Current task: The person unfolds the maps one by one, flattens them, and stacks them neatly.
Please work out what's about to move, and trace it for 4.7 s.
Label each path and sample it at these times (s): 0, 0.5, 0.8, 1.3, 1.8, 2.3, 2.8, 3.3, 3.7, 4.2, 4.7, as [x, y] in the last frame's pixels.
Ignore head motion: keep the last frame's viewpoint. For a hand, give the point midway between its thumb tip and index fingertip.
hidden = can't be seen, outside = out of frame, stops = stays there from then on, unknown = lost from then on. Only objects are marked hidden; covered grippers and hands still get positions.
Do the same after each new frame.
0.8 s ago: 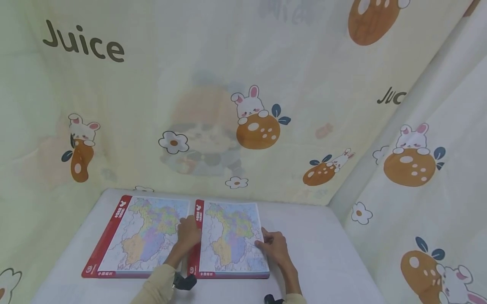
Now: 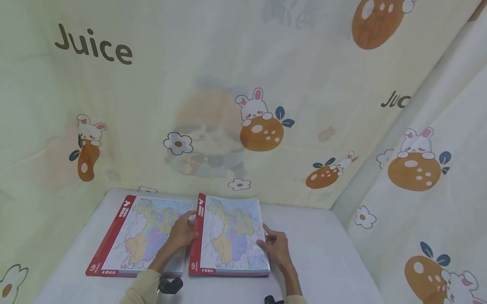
red-edged folding map: [141, 234] [141, 234] [141, 234] [141, 234] [141, 234] [141, 234] [141, 234] [141, 234] [141, 234] [141, 234] [121, 236]
left hand: [207, 219] [201, 216] [195, 216] [183, 211] [168, 210] [156, 211] [147, 214] [147, 216] [146, 217] [145, 216] [139, 206]
right hand: [268, 230] [271, 226] [278, 225] [295, 224] [311, 226] [321, 228] [325, 230] [325, 234] [324, 237] [320, 226] [213, 236]

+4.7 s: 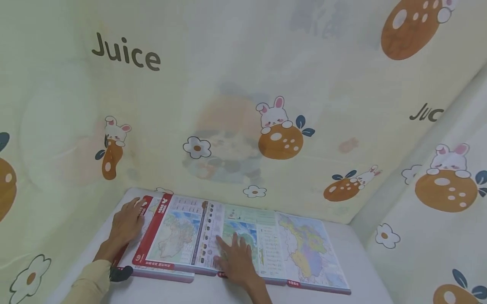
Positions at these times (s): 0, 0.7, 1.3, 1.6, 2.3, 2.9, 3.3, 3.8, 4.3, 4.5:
red-edged folding map: [141, 236] [134, 242] [142, 274] [144, 276] [146, 276] [142, 278] [137, 290] [135, 301] [157, 294] [182, 276]
left hand: [155, 206] [158, 215] [156, 228] [150, 225] [132, 240] [128, 250] [123, 253] [118, 269] [130, 264] [149, 246]
right hand: [225, 242] [216, 248] [215, 249] [219, 242] [205, 276] [204, 282] [206, 278] [215, 289] unknown

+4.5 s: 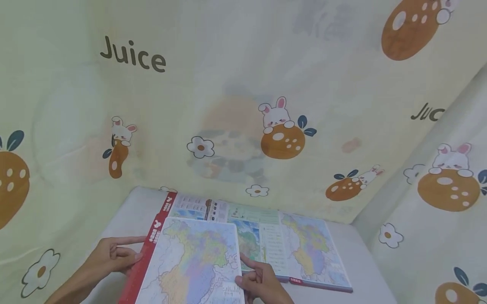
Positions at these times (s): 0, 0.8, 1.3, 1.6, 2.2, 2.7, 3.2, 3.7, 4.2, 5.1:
red-edged folding map: [189, 263] [222, 237] [224, 234] [224, 233] [224, 234] [227, 234] [229, 232] [230, 230] [234, 231] [239, 237]
left hand: [154, 242] [202, 219] [204, 218] [204, 219] [203, 219] [203, 219] [198, 215] [188, 213] [175, 210] [169, 213]
right hand: [246, 260] [265, 236] [266, 232] [266, 231] [266, 232] [268, 231] [280, 230] [298, 231] [324, 239] [349, 249]

